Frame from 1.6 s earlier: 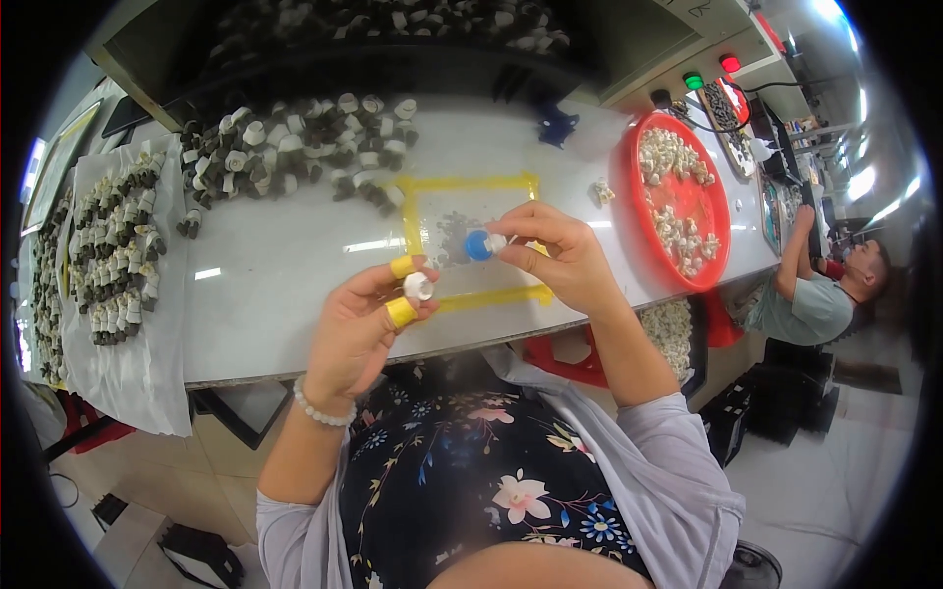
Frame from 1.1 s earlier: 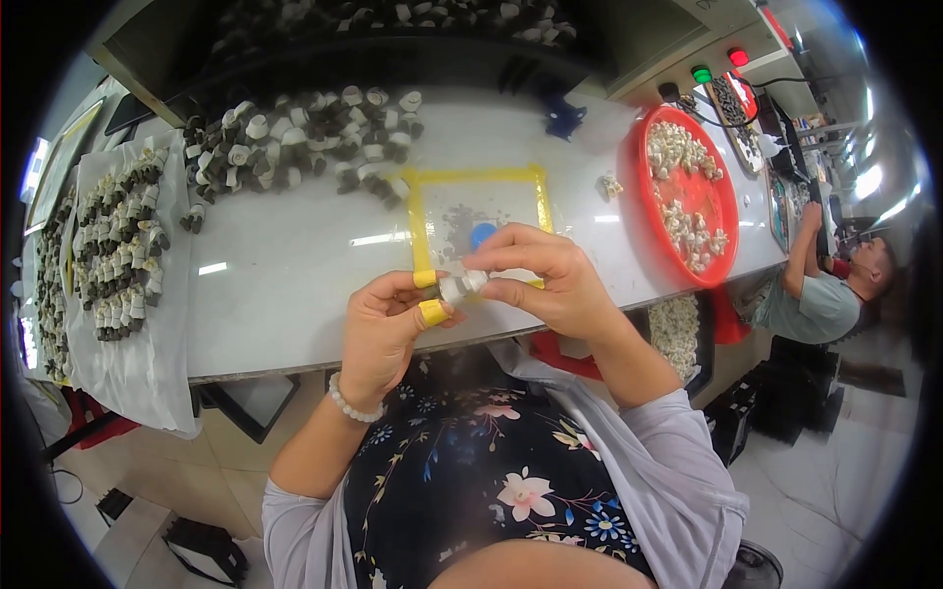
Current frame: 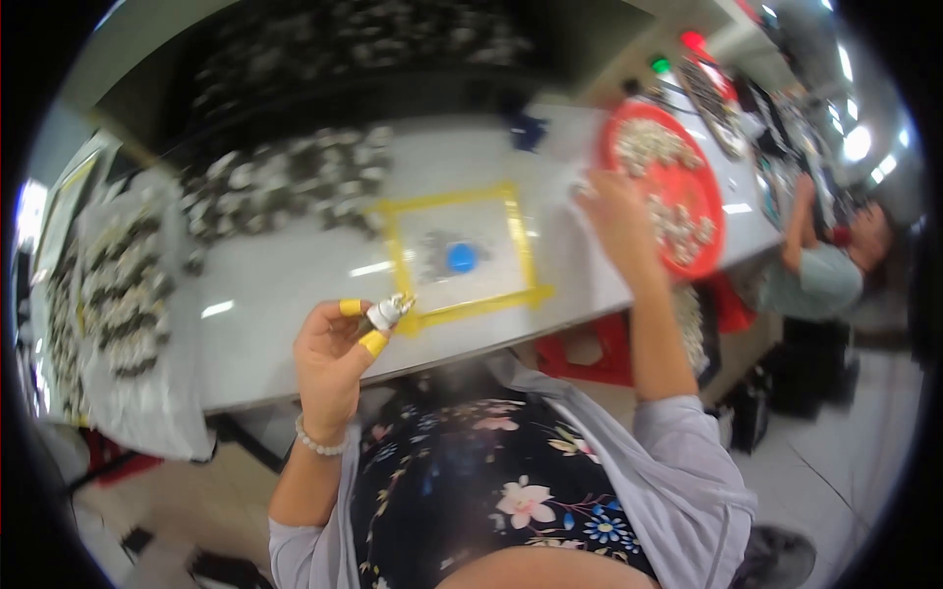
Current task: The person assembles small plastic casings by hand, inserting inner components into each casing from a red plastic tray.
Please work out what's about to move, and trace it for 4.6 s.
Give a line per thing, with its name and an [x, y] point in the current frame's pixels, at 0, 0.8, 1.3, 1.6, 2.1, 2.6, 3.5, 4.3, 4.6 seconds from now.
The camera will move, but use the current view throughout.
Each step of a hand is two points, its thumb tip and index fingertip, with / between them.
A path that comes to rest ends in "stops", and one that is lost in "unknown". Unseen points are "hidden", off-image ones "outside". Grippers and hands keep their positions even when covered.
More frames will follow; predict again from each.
white and dark plastic casing: [379, 317] [113, 355] hidden hidden hidden hidden hidden hidden hidden
white and dark plastic casing: hidden hidden hidden hidden [375, 273] [435, 290] [444, 298] [273, 291] [91, 369]
small white inner component: [584, 188] [563, 213] [534, 231] [485, 253] [475, 255] [477, 251] [452, 289] [281, 272] hidden
left hand: [379, 334]/[366, 304] [113, 358]/[108, 354] [286, 271]/[277, 229] [340, 237]/[339, 202] [370, 292]/[363, 263] [426, 304]/[423, 278] [432, 306]/[433, 287] [273, 318]/[257, 289] [104, 373]/[90, 364]
right hand: [585, 201]/[589, 181] [577, 222]/[570, 199] [550, 240]/[544, 215] [501, 260]/[494, 237] [495, 262]/[486, 250] [495, 263]/[482, 242] [476, 297]/[453, 273] [608, 168]/[627, 137] [594, 149]/[617, 122]

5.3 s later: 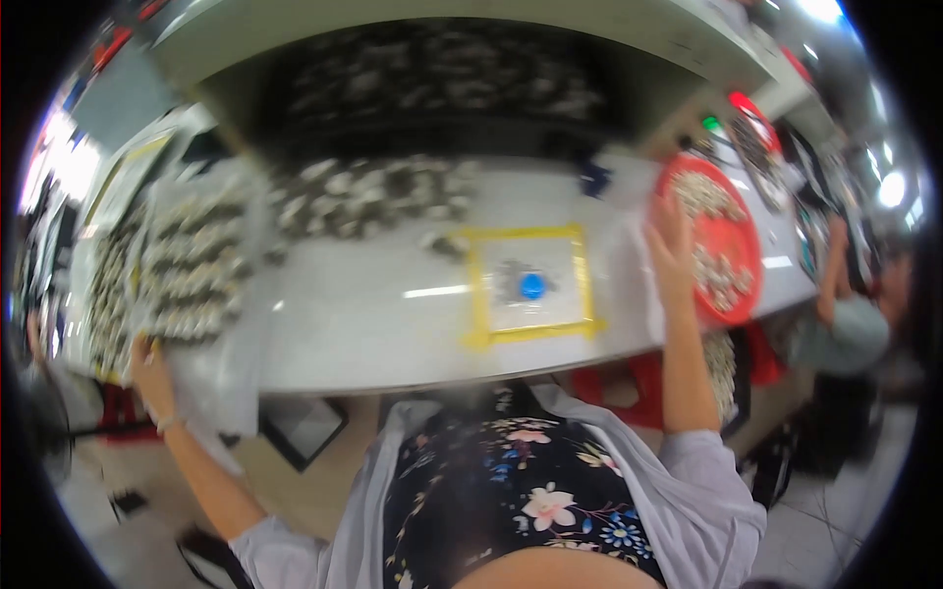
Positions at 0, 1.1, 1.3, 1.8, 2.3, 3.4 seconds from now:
translucent glue bottle: [632, 185] [632, 185] [632, 185] [632, 185] [632, 185] [576, 302]
left hand: [150, 347]/[139, 336] [342, 272]/[324, 227] [335, 263]/[317, 220] [405, 284]/[398, 245] [444, 279]/[452, 260] [436, 304]/[448, 279]
right hand: [651, 226]/[674, 195] [687, 239]/[700, 231] [693, 236]/[705, 229] [615, 276]/[620, 252] [624, 225]/[658, 189] [577, 317]/[585, 294]

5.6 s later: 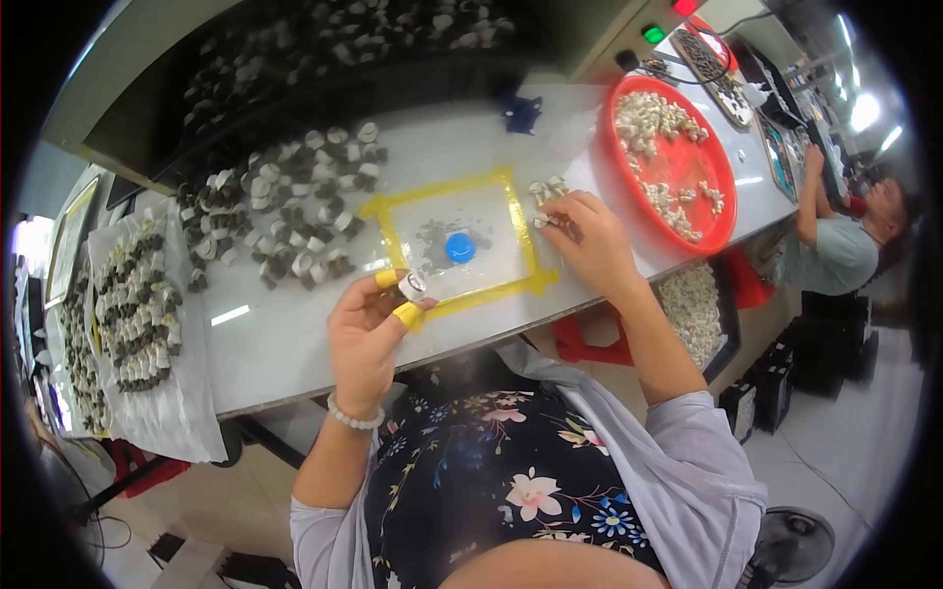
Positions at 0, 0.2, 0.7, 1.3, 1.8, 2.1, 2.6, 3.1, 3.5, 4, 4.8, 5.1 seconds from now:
white and dark plastic casing: [410, 287] [403, 293] [397, 295] [407, 299] [408, 294] [430, 295] [434, 294] [445, 299] [429, 299] [130, 395] [107, 379] hidden
small white inner component: [542, 221] [502, 226] [504, 245] [457, 248] [458, 247] [458, 245] [452, 275] [456, 289] [451, 290] hidden hidden hidden
small white inner component: hidden hidden hidden hidden hidden hidden hidden hidden hidden [574, 177] [564, 186] [559, 199]
left hand: [411, 310]/[398, 272] [406, 313]/[392, 281] [395, 317]/[390, 284] [401, 314]/[399, 282] [403, 311]/[406, 277] [425, 308]/[423, 277] [424, 310]/[421, 282] [436, 312]/[432, 292] [421, 315]/[416, 293] [143, 399]/[127, 392] [110, 386]/[103, 380] [210, 333]/[188, 308]
right hand: [549, 230]/[551, 212] [517, 242]/[508, 224] [517, 253]/[511, 236] [475, 256]/[464, 243] [475, 255]/[466, 240] [474, 252]/[463, 238] [471, 287]/[450, 262] [470, 298]/[453, 278] [508, 250]/[493, 232] [579, 185]/[573, 165] [579, 195]/[577, 174] [569, 213]/[563, 189]

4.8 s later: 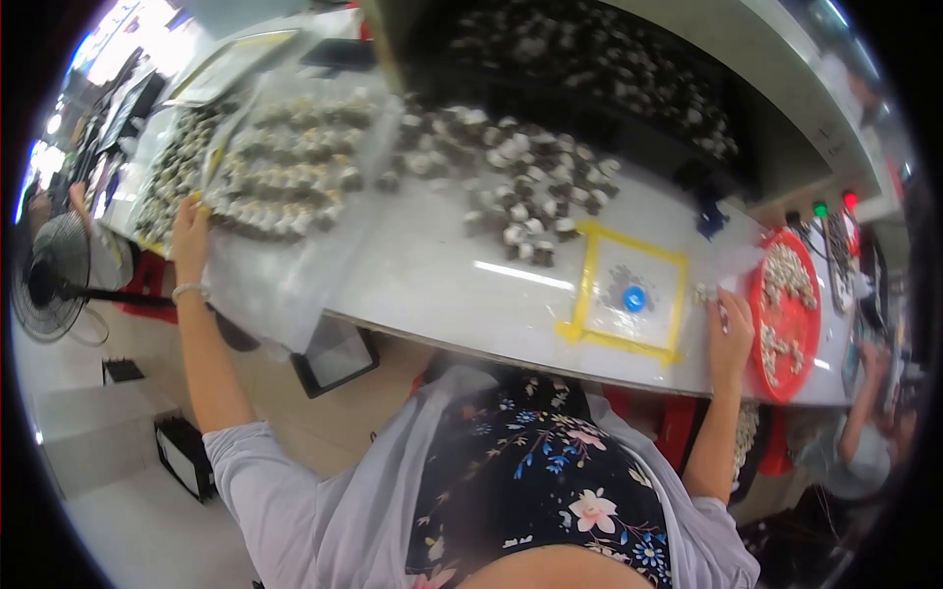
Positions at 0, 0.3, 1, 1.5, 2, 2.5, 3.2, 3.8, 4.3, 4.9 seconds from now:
white and dark plastic casing: hidden hidden [529, 282] [595, 314] [602, 317] [605, 326] [335, 268] [289, 263] stops
small white inner component: [712, 294] [708, 303] [633, 298] [639, 295] [628, 315] [620, 324] [346, 250] [299, 248] stops
small white inner component: hidden hidden hidden hidden hidden hidden [702, 293] [700, 297] [671, 302] [633, 296]
left hand: [202, 207]/[198, 196] [383, 232]/[380, 196] [518, 304]/[520, 273] [582, 321]/[585, 298] [589, 325]/[594, 304] [593, 332]/[598, 316] [339, 296]/[319, 267] [281, 285]/[272, 260] [515, 277]/[526, 250] [561, 333]/[569, 301]
right hand: [719, 308]/[725, 291] [710, 317]/[715, 297] [641, 308]/[640, 294] [644, 311]/[645, 290] [639, 327]/[637, 302] [624, 340]/[621, 314] [703, 303]/[705, 286] [706, 308]/[709, 288] [679, 314]/[681, 293] [640, 307]/[638, 293]

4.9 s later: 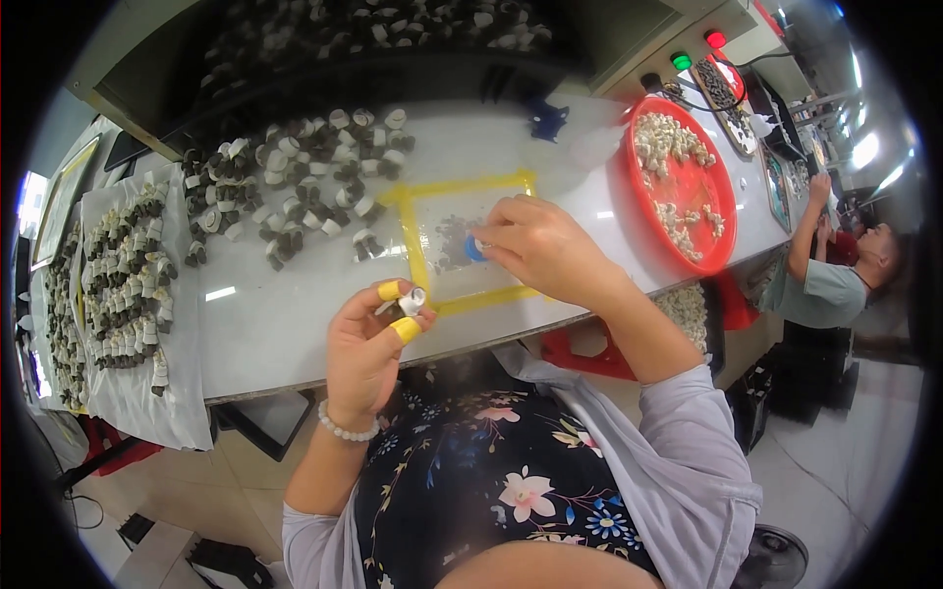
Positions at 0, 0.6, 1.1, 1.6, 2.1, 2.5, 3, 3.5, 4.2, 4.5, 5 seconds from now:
white and dark plastic casing: [408, 303] [444, 292] [454, 302] [268, 320] [150, 380] [153, 377] [147, 385] stops
small white inner component: [479, 244] [469, 277] [469, 297] [271, 294] [149, 364] [153, 358] [147, 368] stops
white and dark plastic casing: [365, 244] [365, 244] [365, 244] [365, 244] [365, 244] [365, 244] [365, 244] [377, 262] [424, 289] [447, 287] [452, 294]
small white inner component: hidden hidden hidden hidden hidden [566, 216] [527, 221] [529, 240] [478, 244] [487, 258] [468, 286]
left hand: [408, 323]/[403, 285] [428, 300]/[446, 283] [441, 304]/[456, 290] [255, 337]/[256, 311] [151, 397]/[137, 387] [153, 395]/[144, 380] [316, 308]/[296, 278] [374, 281]/[374, 251] [425, 309]/[413, 272] [443, 307]/[433, 273] [446, 312]/[439, 282]
right hand: [493, 251]/[485, 238] [485, 285]/[468, 260] [482, 302]/[465, 280] [660, 189]/[659, 170] [680, 175]/[682, 147] [568, 227]/[566, 202] [544, 247]/[532, 228] [537, 250]/[532, 228] [496, 256]/[483, 239] [499, 270]/[485, 244] [483, 296]/[462, 271]

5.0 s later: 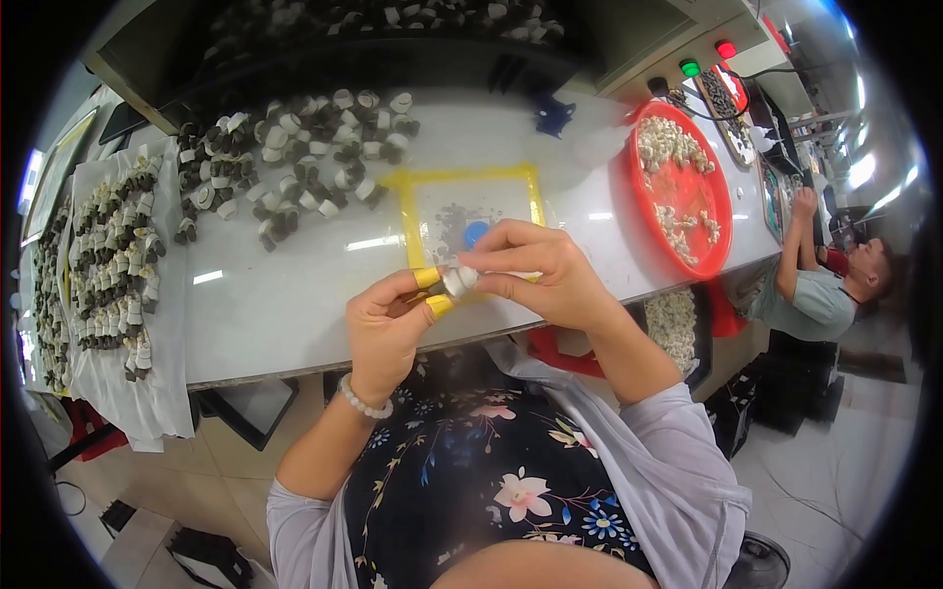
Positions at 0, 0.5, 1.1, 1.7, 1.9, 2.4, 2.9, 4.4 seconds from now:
white and dark plastic casing: [451, 283] [445, 291] [125, 362] [126, 364] [122, 372] stops
small white inner component: [469, 275] [470, 287] [129, 345] [123, 349] [119, 356] stops
white and dark plastic casing: hidden hidden hidden hidden hidden [280, 229] [359, 275] [450, 282]
small white inner component: hidden hidden hidden [543, 216] [544, 225] [546, 235] [541, 230] [468, 273]
left hand: [443, 301]/[438, 270] [427, 309]/[425, 280] [139, 371]/[119, 359] [133, 380]/[118, 363] [133, 397]/[111, 370] [290, 246]/[267, 223] [358, 294]/[348, 257] [439, 297]/[435, 268]
right hand: [483, 286]/[464, 259] [542, 272]/[529, 241] [695, 208]/[698, 197] [554, 226]/[549, 211] [554, 230]/[552, 216] [555, 240]/[558, 227] [547, 240]/[547, 221] [481, 284]/[463, 257]

